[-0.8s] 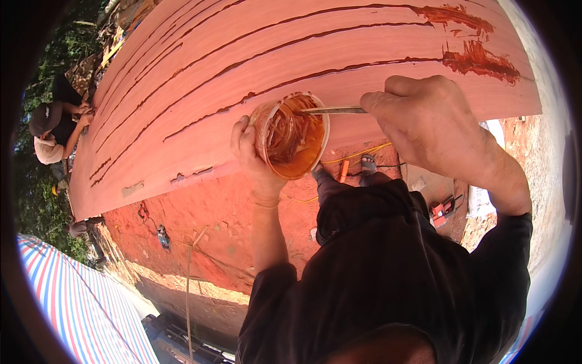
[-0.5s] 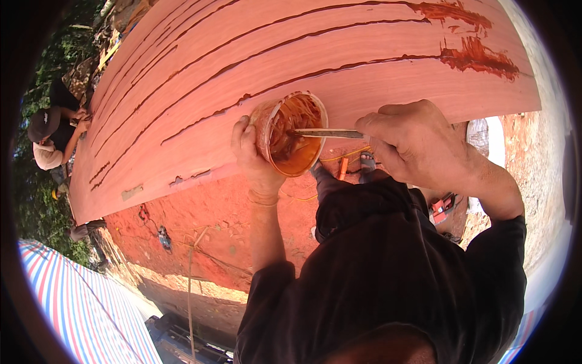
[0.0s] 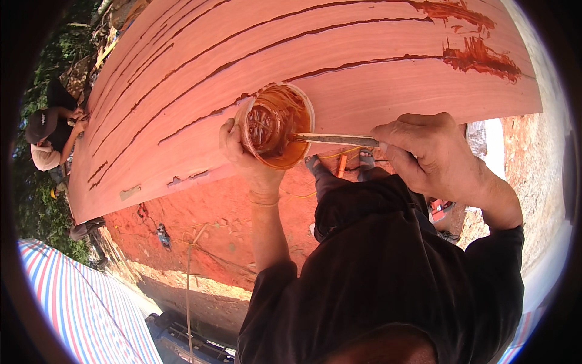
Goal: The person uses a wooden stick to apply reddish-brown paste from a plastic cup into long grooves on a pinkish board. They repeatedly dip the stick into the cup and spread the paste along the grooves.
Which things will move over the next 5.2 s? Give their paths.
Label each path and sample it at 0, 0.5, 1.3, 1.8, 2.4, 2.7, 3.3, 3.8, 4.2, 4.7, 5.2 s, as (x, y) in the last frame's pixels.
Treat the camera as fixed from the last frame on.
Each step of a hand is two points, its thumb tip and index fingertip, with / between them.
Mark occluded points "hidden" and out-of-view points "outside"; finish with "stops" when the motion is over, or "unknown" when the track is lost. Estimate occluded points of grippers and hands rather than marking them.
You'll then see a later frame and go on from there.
plastic cup of reddish-brown paste: (276, 126) (281, 132) (282, 132) (262, 131) (253, 133) stops
flat wooden stick: (336, 139) (327, 133) (335, 160) (383, 126) (422, 75) (423, 73) (422, 73) (420, 76) (421, 76) (430, 71) (431, 77)
left hand: (300, 138)/(235, 123) (296, 141)/(242, 129) (296, 141)/(244, 126) (288, 130)/(236, 108) (275, 140)/(219, 135) (275, 142)/(222, 134) (275, 141)/(219, 133) (273, 143)/(218, 136) (274, 142)/(217, 134) (274, 141)/(219, 133) (286, 122)/(233, 109)
right hand: (394, 146)/(391, 144) (374, 135)/(367, 132) (380, 163)/(367, 158) (432, 137)/(422, 139) (457, 92)/(451, 91) (455, 87)/(449, 85) (457, 90)/(454, 82) (454, 96)/(452, 89) (455, 98)/(453, 90) (466, 96)/(464, 86) (460, 104)/(459, 95)

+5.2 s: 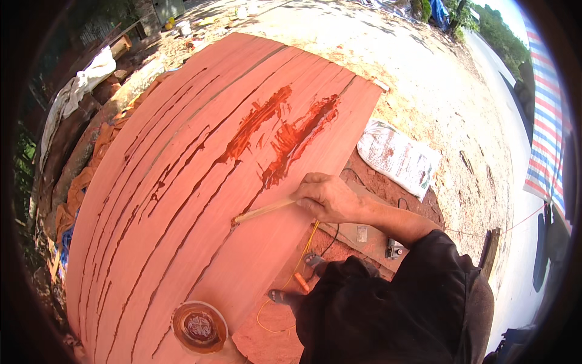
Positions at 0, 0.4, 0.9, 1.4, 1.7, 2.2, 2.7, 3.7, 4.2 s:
flat wooden stick: (266, 209) (266, 203) (267, 195) (255, 222) (256, 226) (266, 212) (257, 229) (349, 136) (356, 118)
right hand: (302, 202)/(296, 197) (302, 199)/(295, 192) (310, 195)/(301, 189) (299, 216)/(290, 212) (298, 219)/(289, 214) (307, 212)/(300, 207) (298, 224)/(290, 220) (375, 147)/(372, 144) (378, 129)/(376, 125)

